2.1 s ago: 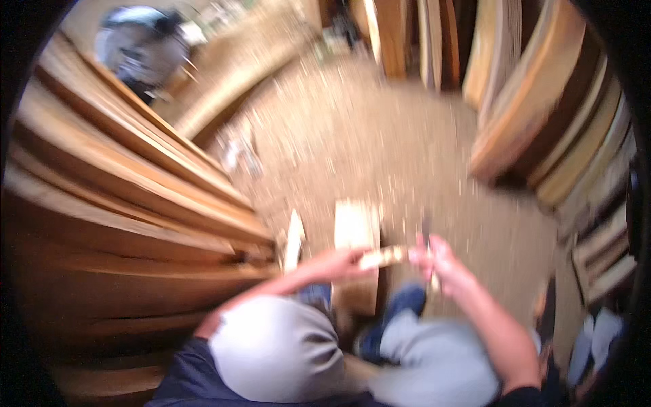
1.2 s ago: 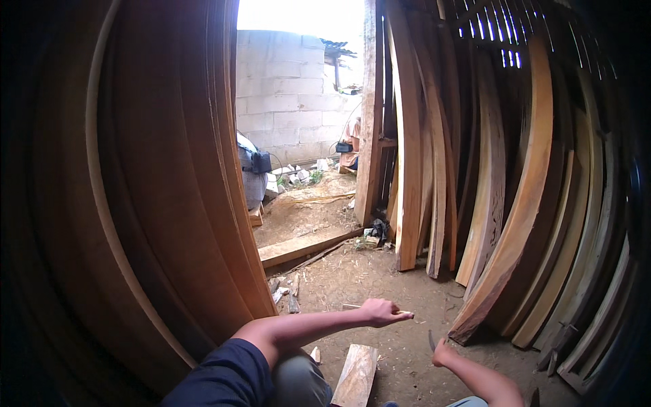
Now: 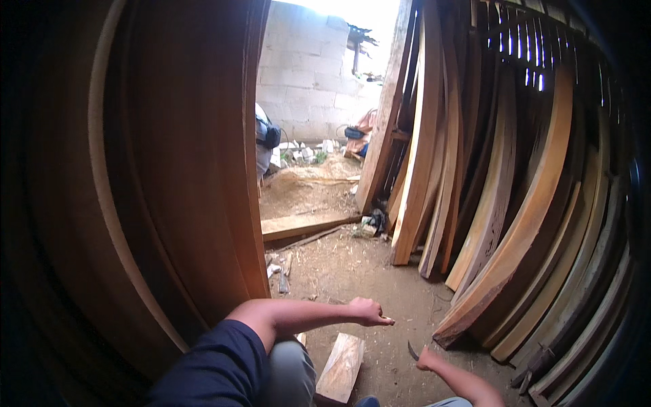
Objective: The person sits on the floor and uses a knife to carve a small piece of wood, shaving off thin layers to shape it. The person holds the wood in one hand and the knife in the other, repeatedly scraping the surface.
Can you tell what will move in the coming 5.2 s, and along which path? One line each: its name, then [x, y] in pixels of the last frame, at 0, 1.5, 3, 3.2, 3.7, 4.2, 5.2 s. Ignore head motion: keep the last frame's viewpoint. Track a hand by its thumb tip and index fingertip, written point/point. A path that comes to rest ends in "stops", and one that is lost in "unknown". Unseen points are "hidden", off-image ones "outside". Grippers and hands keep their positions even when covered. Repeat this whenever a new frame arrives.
knife with a pale handle: [415, 355] [374, 354] [374, 355] [369, 360] [363, 365] stops
small carved wooden stick: [378, 316] [333, 366] [326, 356] stops
left hand: [393, 325]/[371, 321] [332, 373]/[324, 369] [327, 360]/[316, 356] stops
right hand: [418, 365]/[428, 349] [377, 370]/[379, 366] [379, 364]/[378, 368] [377, 369]/[376, 371] [372, 373]/[373, 374] stops

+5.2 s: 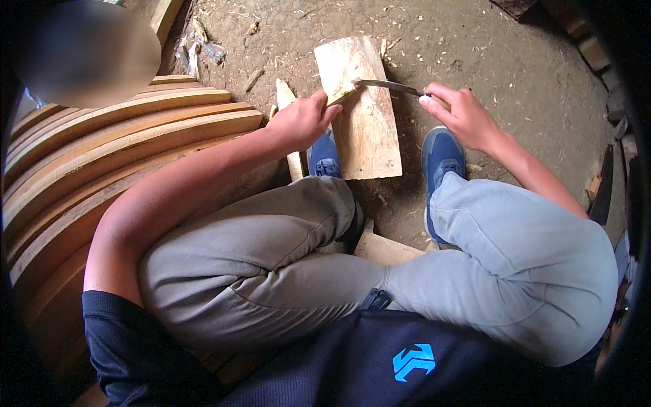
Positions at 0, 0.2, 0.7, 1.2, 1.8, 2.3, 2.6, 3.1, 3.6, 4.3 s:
knife with a pale handle: [402, 88] [402, 88] [401, 86] [401, 86] [402, 87] [402, 89] [403, 79] [430, 109] [390, 105] [391, 102]
small carved wooden stick: [333, 99] [332, 97] [332, 98] [332, 99] [333, 98] [334, 98] [334, 100] [335, 112] stops
left hand: [339, 108]/[320, 110] [339, 107]/[317, 110] [339, 107]/[317, 110] [339, 108]/[317, 112] [339, 107]/[317, 111] [339, 109]/[318, 112] [339, 111]/[320, 112] [335, 125]/[319, 120] [341, 121]/[324, 123] [341, 121]/[324, 121]
right hand: [425, 100]/[430, 101] [425, 103]/[432, 100] [424, 98]/[430, 101] [425, 100]/[433, 103] [427, 102]/[432, 102] [425, 101]/[431, 102] [429, 90]/[435, 99] [463, 118]/[466, 103] [415, 117]/[427, 110] [413, 109]/[429, 111]

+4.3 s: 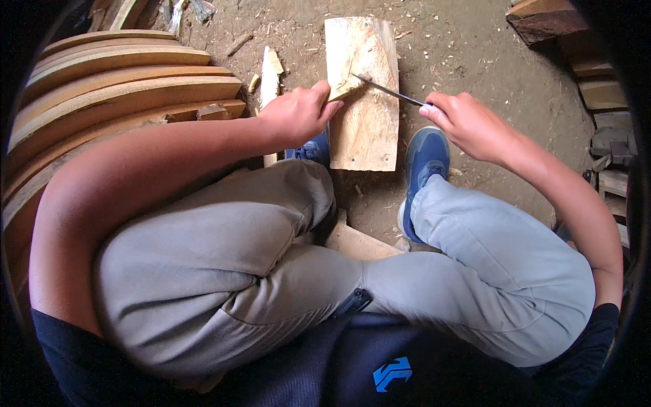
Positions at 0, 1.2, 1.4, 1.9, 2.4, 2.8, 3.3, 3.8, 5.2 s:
knife with a pale handle: [400, 96] [403, 89] [396, 84] [388, 81] [405, 73] [404, 83] [403, 88] [400, 89] [415, 77]
small carved wooden stick: [335, 93] [332, 88] [328, 88] [328, 87] [331, 89] [328, 87] stops
left hand: [338, 104]/[317, 101] [340, 99]/[318, 103] [339, 97]/[317, 102] [340, 95]/[314, 104] [343, 95]/[321, 106] [340, 93]/[325, 100] [342, 91]/[329, 99] [336, 86]/[320, 105] [336, 89]/[323, 98]
right hand: [425, 109]/[436, 112] [428, 102]/[444, 104] [425, 95]/[440, 96] [414, 90]/[430, 92] [434, 82]/[445, 87] [433, 91]/[446, 91] [431, 96]/[443, 97] [426, 94]/[440, 101] [444, 89]/[450, 96]

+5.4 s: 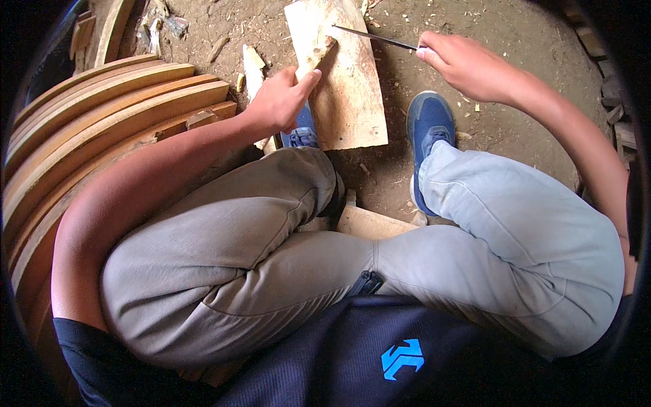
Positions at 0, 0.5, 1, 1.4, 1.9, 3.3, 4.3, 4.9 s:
knife with a pale handle: [390, 41] [385, 68] [372, 70] [374, 68] [365, 58] [375, 89] [365, 88] [356, 87]
small carved wooden stick: [303, 73] [312, 111] [314, 115] [325, 122] [297, 108] [318, 120] [311, 125] [310, 126]
left hand: [318, 71]/[298, 95] [331, 82]/[321, 110] [329, 81]/[322, 111] [343, 83]/[326, 106] [324, 96]/[305, 114] [335, 106]/[338, 113] [328, 112]/[324, 120] [327, 114]/[325, 120]
right hand: [421, 51]/[432, 53] [417, 69]/[436, 75] [408, 76]/[429, 83] [413, 80]/[427, 83] [401, 69]/[426, 72] [401, 100]/[419, 119] [393, 103]/[409, 126] [384, 117]/[391, 124]

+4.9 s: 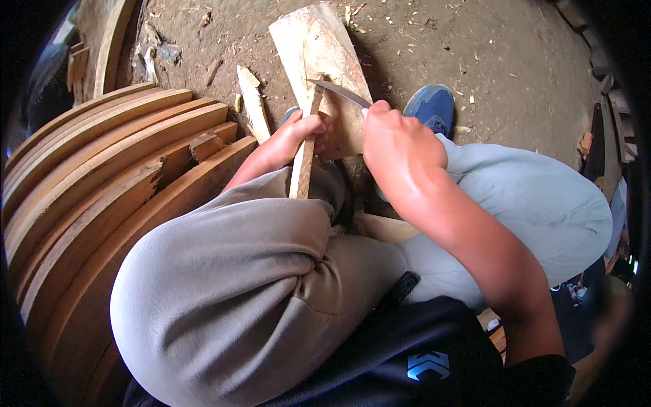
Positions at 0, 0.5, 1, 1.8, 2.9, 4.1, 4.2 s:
knife with a pale handle: [349, 95] [351, 89] [357, 91] [364, 70] [368, 73] [349, 96] [350, 94]
right hand: [379, 120]/[388, 127] [385, 115]/[391, 118] [393, 113]/[399, 118] [401, 96]/[408, 100] [400, 98]/[404, 100] [382, 124]/[386, 125] [381, 123]/[385, 125]

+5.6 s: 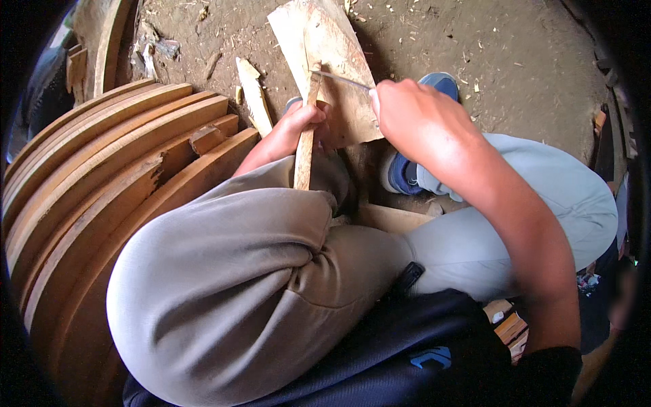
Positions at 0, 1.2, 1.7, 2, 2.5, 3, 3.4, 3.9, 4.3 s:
knife with a pale handle: [353, 82] [358, 64] [363, 59] [401, 42] [395, 44] [383, 78] [372, 95] stops
small carved wooden stick: [307, 127] [310, 127] [311, 119] [322, 94] [279, 34] [322, 99] [323, 102] [305, 113] [317, 108]
left hand: [321, 112]/[321, 124] [323, 110]/[323, 124] [330, 101]/[320, 117] [336, 78]/[341, 71] [280, 45]/[300, 43] [318, 104]/[303, 130] [321, 107]/[320, 129] [306, 125]/[307, 134] [307, 107]/[300, 145]
right hand: [385, 100]/[396, 111] [385, 82]/[403, 89] [391, 67]/[401, 71] [428, 56]/[439, 60] [422, 59]/[437, 67] [408, 88]/[424, 95] [397, 103]/[414, 109] stops

